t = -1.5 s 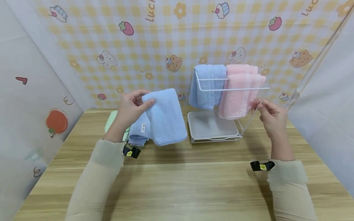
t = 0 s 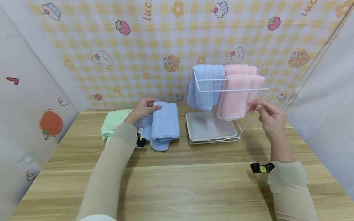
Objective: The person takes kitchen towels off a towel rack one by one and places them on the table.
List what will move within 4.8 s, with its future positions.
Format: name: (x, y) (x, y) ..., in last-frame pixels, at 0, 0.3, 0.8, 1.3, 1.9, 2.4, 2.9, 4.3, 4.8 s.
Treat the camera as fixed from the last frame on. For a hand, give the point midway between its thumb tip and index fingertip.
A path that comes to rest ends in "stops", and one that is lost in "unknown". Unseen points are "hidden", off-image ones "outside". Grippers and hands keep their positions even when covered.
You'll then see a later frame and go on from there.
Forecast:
light blue towel: (165, 125) (165, 126) (166, 128) (164, 130) (165, 131) (171, 129) stops
left hand: (159, 104) (160, 106) (159, 109) (157, 120) (158, 122) (158, 116) (177, 84) (238, 78) (235, 81)

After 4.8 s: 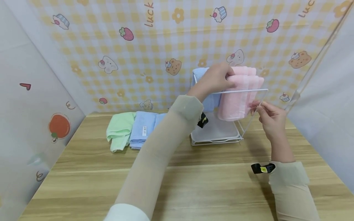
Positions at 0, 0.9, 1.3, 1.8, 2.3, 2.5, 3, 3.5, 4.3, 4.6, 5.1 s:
pink towel: (239, 96) (241, 88) (233, 90) (227, 89) (217, 83) (213, 78) (205, 76) (192, 83) (154, 111) (150, 118) (138, 130)
left hand: (235, 82) (236, 72) (228, 76) (218, 73) (200, 73) (193, 70) (183, 75) (164, 80) (138, 91) (135, 105) (121, 116)

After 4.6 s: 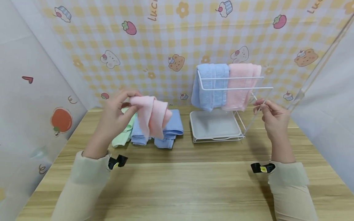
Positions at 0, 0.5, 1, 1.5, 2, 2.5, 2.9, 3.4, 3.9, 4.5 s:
pink towel: (152, 115) (140, 126) (125, 137) (114, 156) (111, 161) stops
left hand: (138, 101) (123, 112) (108, 120) (100, 136) (102, 136) (109, 135) (106, 142) (110, 143) (106, 134) (138, 113)

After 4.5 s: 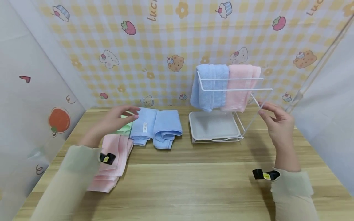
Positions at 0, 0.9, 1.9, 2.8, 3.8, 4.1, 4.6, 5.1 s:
light blue towel: (210, 87) (210, 87) (210, 85) (211, 82) (203, 56) (194, 56) (177, 55) (164, 60)
left hand: (136, 114) (189, 71) (205, 65) (204, 63) (187, 44) (175, 45) (156, 42) (148, 50)

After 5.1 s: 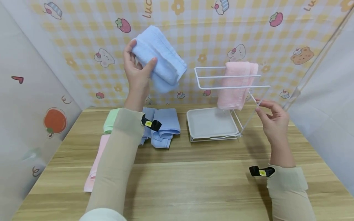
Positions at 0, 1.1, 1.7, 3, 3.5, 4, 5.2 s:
light blue towel: (160, 58) (152, 97) (140, 126) (135, 162) (135, 165) (135, 164) (135, 169)
left hand: (143, 48) (140, 86) (133, 113) (133, 145) (134, 150) (131, 152) (170, 79)

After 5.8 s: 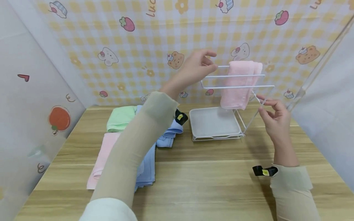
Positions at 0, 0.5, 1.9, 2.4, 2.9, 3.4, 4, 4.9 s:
pink towel: (241, 84) (241, 84) (239, 84) (238, 82) (238, 79) (240, 74) (230, 65) (219, 64)
left hand: (216, 59) (231, 59) (232, 70) (234, 65) (238, 61) (240, 53) (223, 49) (199, 56)

